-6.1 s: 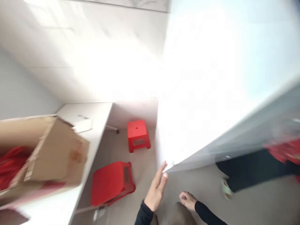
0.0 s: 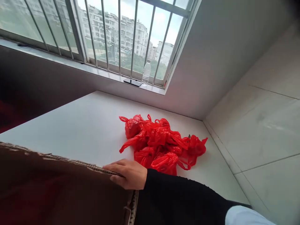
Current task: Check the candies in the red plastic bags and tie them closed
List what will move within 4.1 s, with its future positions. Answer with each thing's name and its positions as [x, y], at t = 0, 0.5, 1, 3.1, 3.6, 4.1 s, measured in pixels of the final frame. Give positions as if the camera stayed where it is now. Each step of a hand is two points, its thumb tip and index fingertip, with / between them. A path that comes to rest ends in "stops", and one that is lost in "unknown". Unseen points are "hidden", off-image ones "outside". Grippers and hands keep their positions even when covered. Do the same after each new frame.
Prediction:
large cardboard box: [66, 187] [125, 168] [170, 153] stops
red plastic candy bag: [195, 148] [192, 143] [185, 146] stops
red plastic candy bag: hidden hidden hidden [172, 125] [172, 124] [190, 114]
red plastic candy bag: [164, 164] [164, 164] [164, 164] [164, 164] [158, 139] [154, 123]
bunch of red plastic bags: [152, 137] [152, 137] [152, 137] [152, 137] [146, 117] [144, 105]
black pen: hidden hidden [181, 129] [198, 133] stops
right hand: [111, 182]/[100, 172] [198, 137]/[197, 131] [185, 127]/[184, 126] [175, 105]/[175, 105] [175, 125]/[171, 122] [184, 115]/[184, 111]

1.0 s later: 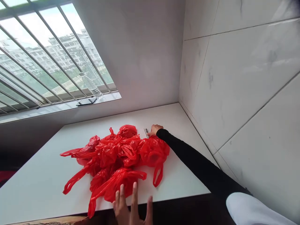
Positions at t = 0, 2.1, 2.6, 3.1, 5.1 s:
red plastic candy bag: hidden [139, 112] [146, 112] stops
red plastic candy bag: hidden [125, 140] [128, 137] [150, 112] [160, 111]
red plastic candy bag: [120, 184] [120, 184] [119, 158] [118, 138] [126, 134]
bunch of red plastic bags: [107, 155] [107, 155] [96, 143] [97, 128] [116, 121]
black pen: [147, 133] [171, 128] stops
white notepad: hidden [129, 127] [129, 127] [129, 127] [158, 152]
left hand: [149, 191]/[138, 181] [92, 151]/[88, 150] [111, 153]/[90, 155] [113, 133]/[99, 131] [111, 122]/[107, 122]
right hand: [149, 130]/[151, 128] [131, 110]/[134, 109] [133, 135]/[129, 133] [144, 117]/[144, 111] [156, 167]/[148, 160]

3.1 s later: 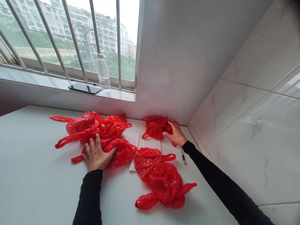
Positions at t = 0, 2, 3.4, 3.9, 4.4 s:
red plastic candy bag: [166, 184] [166, 184] outside outside outside
red plastic candy bag: [120, 153] [139, 153] stops
bunch of red plastic bags: [96, 130] [119, 127] [133, 133] stops
white notepad: [148, 146] [171, 186] [205, 207] stops
left hand: [116, 144]/[96, 136] [113, 126]/[106, 123] outside outside outside
right hand: [162, 135]/[162, 126] [166, 211]/[160, 200] outside/[161, 222] outside/[177, 216] outside/[183, 212]

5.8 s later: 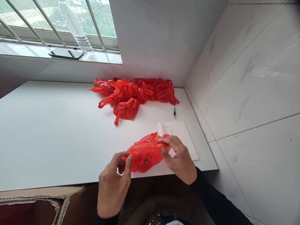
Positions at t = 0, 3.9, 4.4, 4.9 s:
red plastic candy bag: [145, 154] [142, 168] [145, 166] [148, 163]
left hand: [133, 156]/[130, 152] [109, 192]/[95, 169] [123, 186]/[114, 167] [130, 195]/[110, 169]
right hand: [162, 147]/[158, 143] [159, 170]/[156, 173] [162, 163]/[152, 163] [184, 151]/[185, 139]

